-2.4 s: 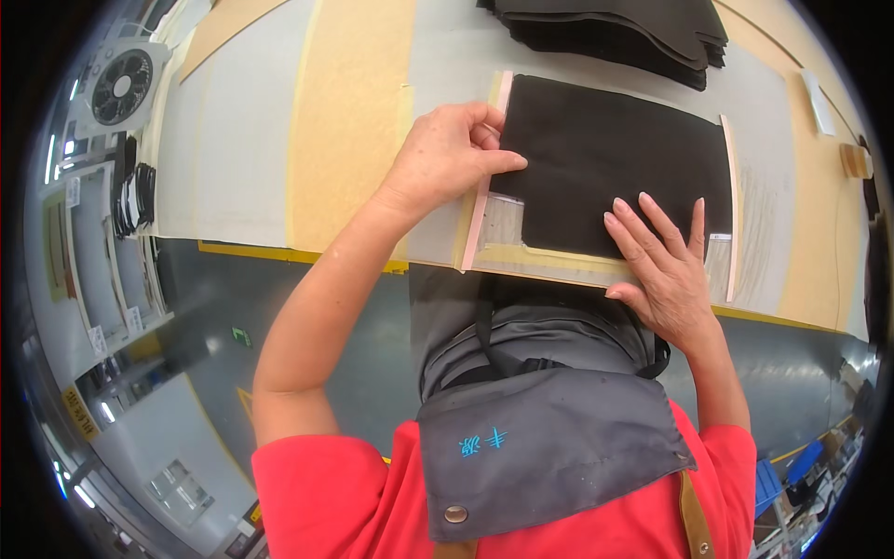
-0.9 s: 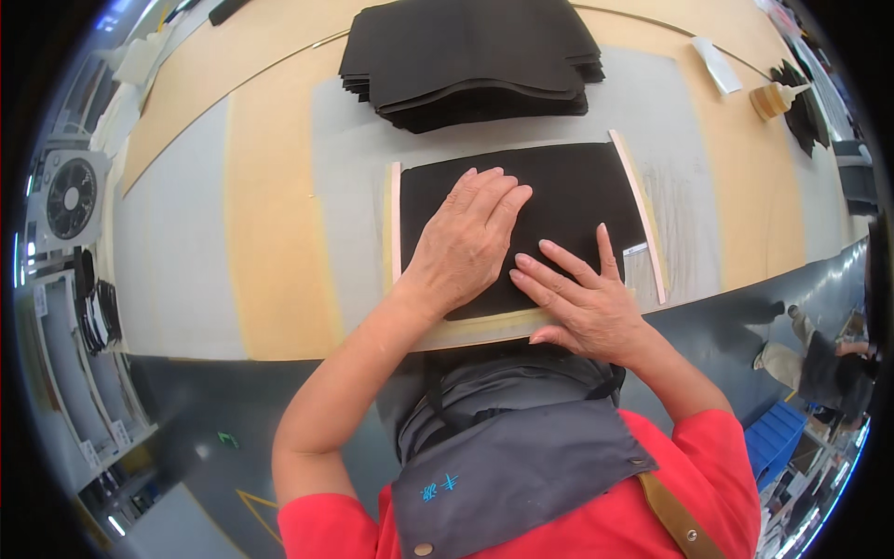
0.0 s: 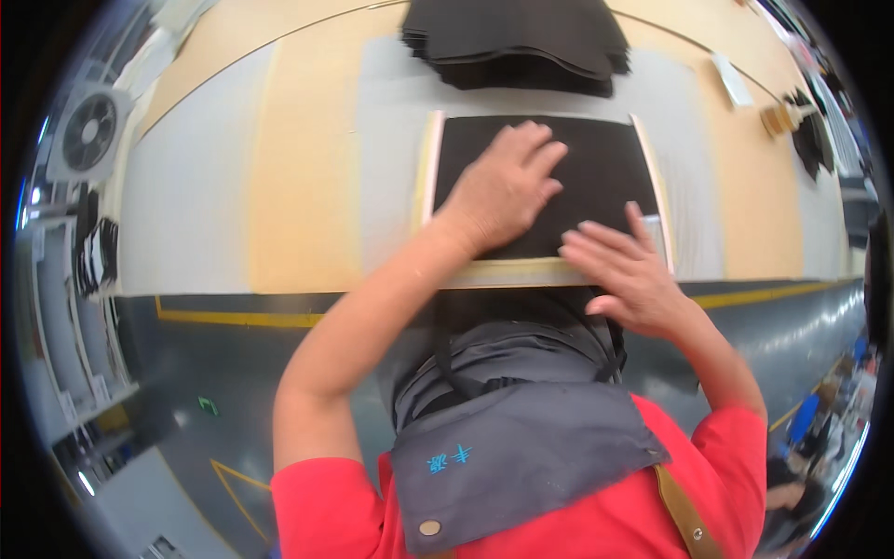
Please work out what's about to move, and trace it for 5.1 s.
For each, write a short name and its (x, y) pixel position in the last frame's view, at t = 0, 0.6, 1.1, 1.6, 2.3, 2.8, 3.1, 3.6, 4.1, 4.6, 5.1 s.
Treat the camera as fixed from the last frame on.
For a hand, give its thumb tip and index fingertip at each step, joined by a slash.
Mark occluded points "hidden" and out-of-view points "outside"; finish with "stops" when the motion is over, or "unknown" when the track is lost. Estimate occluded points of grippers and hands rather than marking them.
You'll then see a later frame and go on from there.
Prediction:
black fabric panel: (570, 189) (570, 189) (570, 189) (570, 189) (570, 189) (570, 189) (537, 179) (546, 171) (577, 96) (513, 32) (520, 21)
left hand: (551, 185)/(561, 148) (490, 283)/(467, 225) (491, 287)/(472, 229) (520, 173)/(545, 139) (530, 169)/(552, 139) unknown
right hand: (584, 311)/(571, 249) (486, 259)/(460, 198) (466, 192)/(452, 138) (565, 199)/(552, 162) (581, 300)/(559, 243) (557, 162)/(548, 125) (619, 132)/(623, 116) (628, 123)/(633, 117) (685, 65)/(683, 67) (614, 8)/(619, 17) (588, 23)/(604, 53)

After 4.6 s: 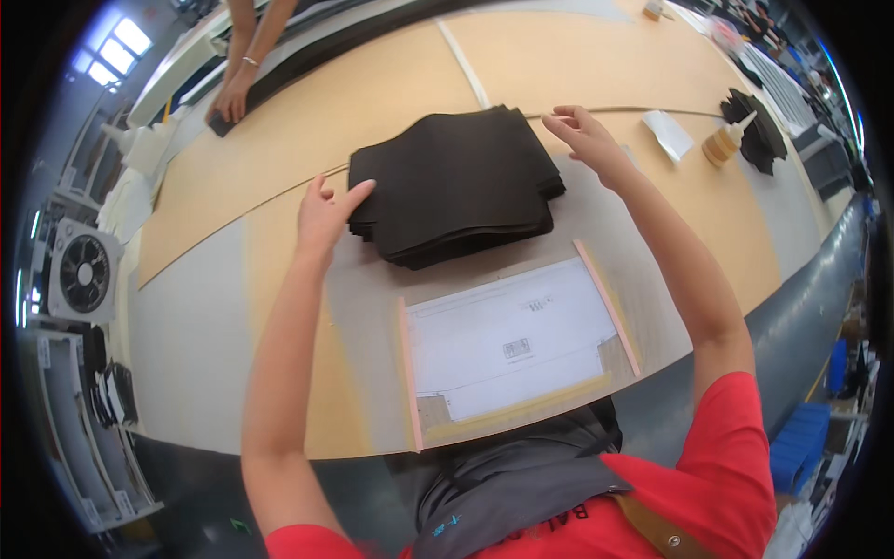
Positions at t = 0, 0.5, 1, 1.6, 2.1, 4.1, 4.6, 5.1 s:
black fabric panel: (454, 175) (458, 169) (454, 168) (454, 177) (453, 173) (475, 164) stops
stack of black fabric panels: (455, 193) (455, 186) (457, 183) (457, 190) (452, 188) (458, 175) stops
left hand: (367, 185)/(330, 185) (385, 178)/(374, 187) (392, 166)/(385, 176) (392, 189)/(392, 202) (382, 201)/(386, 211) unknown
right hand: (543, 116)/(550, 115) (522, 142)/(543, 165) (520, 143)/(526, 159) (532, 154)/(539, 168) (526, 158)/(530, 177) (750, 178)/(746, 170) (753, 204)/(751, 195) (770, 185)/(766, 177)

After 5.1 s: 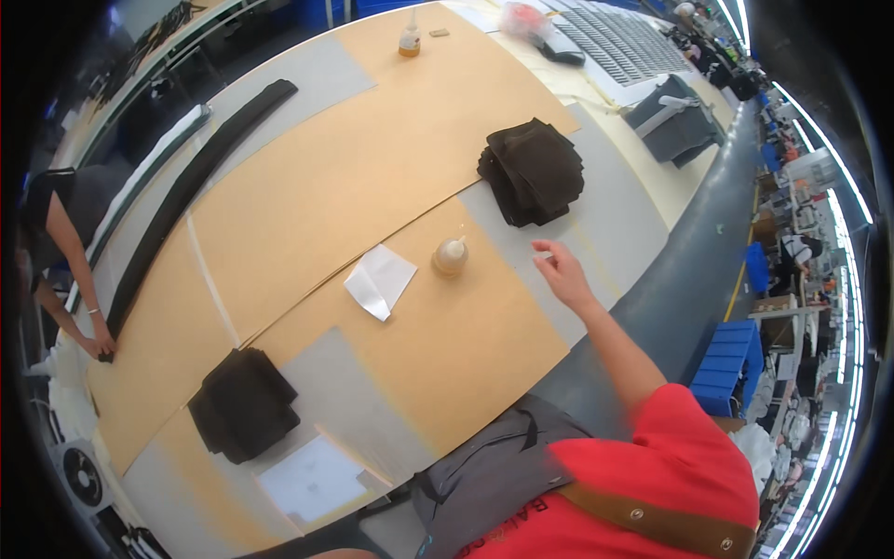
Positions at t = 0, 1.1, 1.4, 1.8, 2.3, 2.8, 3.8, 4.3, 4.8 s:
gray-lined black piece: hidden hidden hidden hidden hidden hidden (148, 540) (154, 538) (144, 558)
left hand: outside (489, 542)/(488, 538) (512, 526)/(515, 524) (512, 541)/(511, 538) outside outside outside outside outside
right hand: (538, 262)/(538, 248) outside unknown

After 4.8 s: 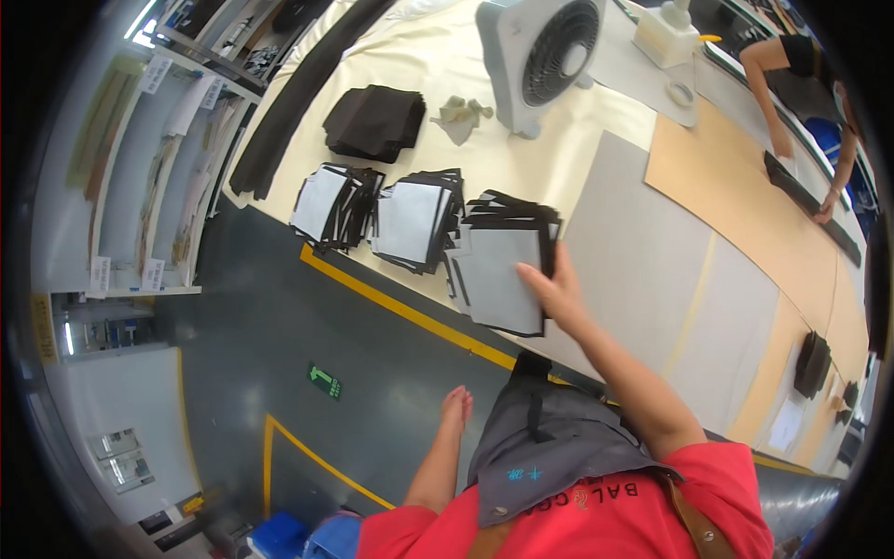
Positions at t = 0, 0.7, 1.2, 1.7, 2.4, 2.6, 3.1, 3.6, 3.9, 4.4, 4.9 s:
stack of gray-lined black pieces: (503, 268) (675, 359) (678, 359) (672, 376) stops
gray-lined black piece: (500, 278) (672, 365) (677, 364) (675, 366) (739, 393) (751, 403) stops
left hand: (462, 389)/(464, 387) (508, 406)/(506, 402) (555, 400)/(552, 393) (640, 344)/(641, 336) (748, 364)/(745, 357) (761, 375)/(757, 369) (759, 378)/(756, 371) (759, 376)/(757, 370) (761, 378)/(756, 370) (754, 348)/(753, 337) (668, 343)/(681, 330)
right hand: (525, 268)/(544, 241) (685, 360)/(690, 346) (676, 392)/(693, 377) (676, 392)/(690, 386) (731, 420)/(728, 419) (743, 430)/(739, 428) (745, 428)/(742, 432) (746, 428)/(742, 431) (746, 428)/(741, 432) (747, 429)/(744, 432) (713, 400)/(714, 395)

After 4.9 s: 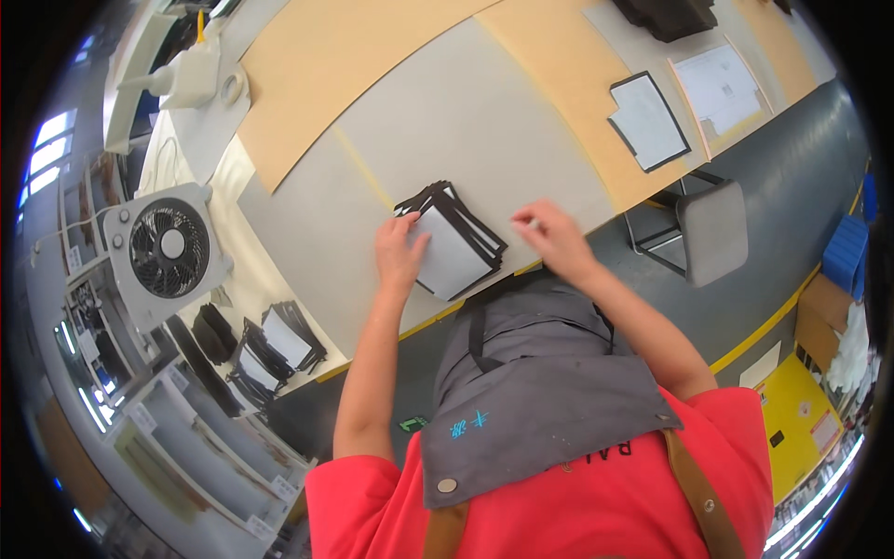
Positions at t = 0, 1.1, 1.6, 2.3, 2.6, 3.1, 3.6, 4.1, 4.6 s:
gray-lined black piece: (450, 253) (439, 242) (620, 140) (631, 134) (644, 122) stops
gray-lined black piece: hidden hidden (463, 267) (463, 267) (463, 267) (444, 251) (444, 250) (453, 244) (630, 138)
left hand: (424, 237)/(417, 216) (419, 232)/(411, 218) (597, 96)/(584, 96) (615, 92)/(601, 87) (593, 78)/(575, 60) (398, 219)/(392, 216) (414, 230)/(409, 220) (440, 223)/(434, 213) (612, 93)/(598, 94)
right hand: (520, 226)/(519, 217) (456, 240)/(464, 230) (656, 160)/(652, 166) (667, 153)/(664, 162) (675, 150)/(688, 160) (470, 243)/(474, 232) (472, 236)/(481, 224) (481, 245)/(492, 238) (662, 156)/(659, 163)

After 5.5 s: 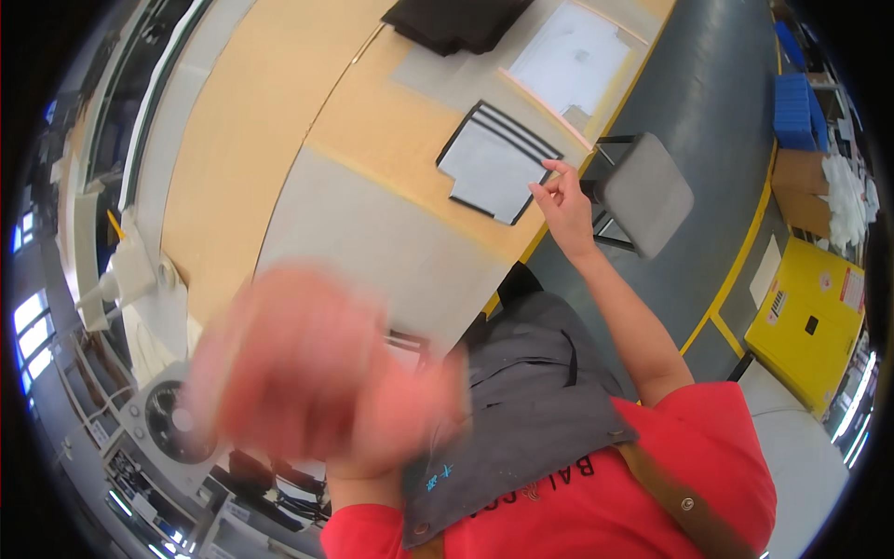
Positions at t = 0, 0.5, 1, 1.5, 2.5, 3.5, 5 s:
gray-lined black piece: (383, 367) (383, 367) (383, 367) (374, 364) (398, 335) (488, 182) (488, 179)
gray-lined black piece: hidden hidden hidden hidden (400, 375) (400, 375) (414, 313)
right hand: (530, 188)/(544, 167) (407, 327)/(405, 317) (404, 336)/(404, 324) (404, 336)/(399, 328) (443, 311)/(446, 302) (530, 176)/(537, 186) (454, 314)/(461, 306)

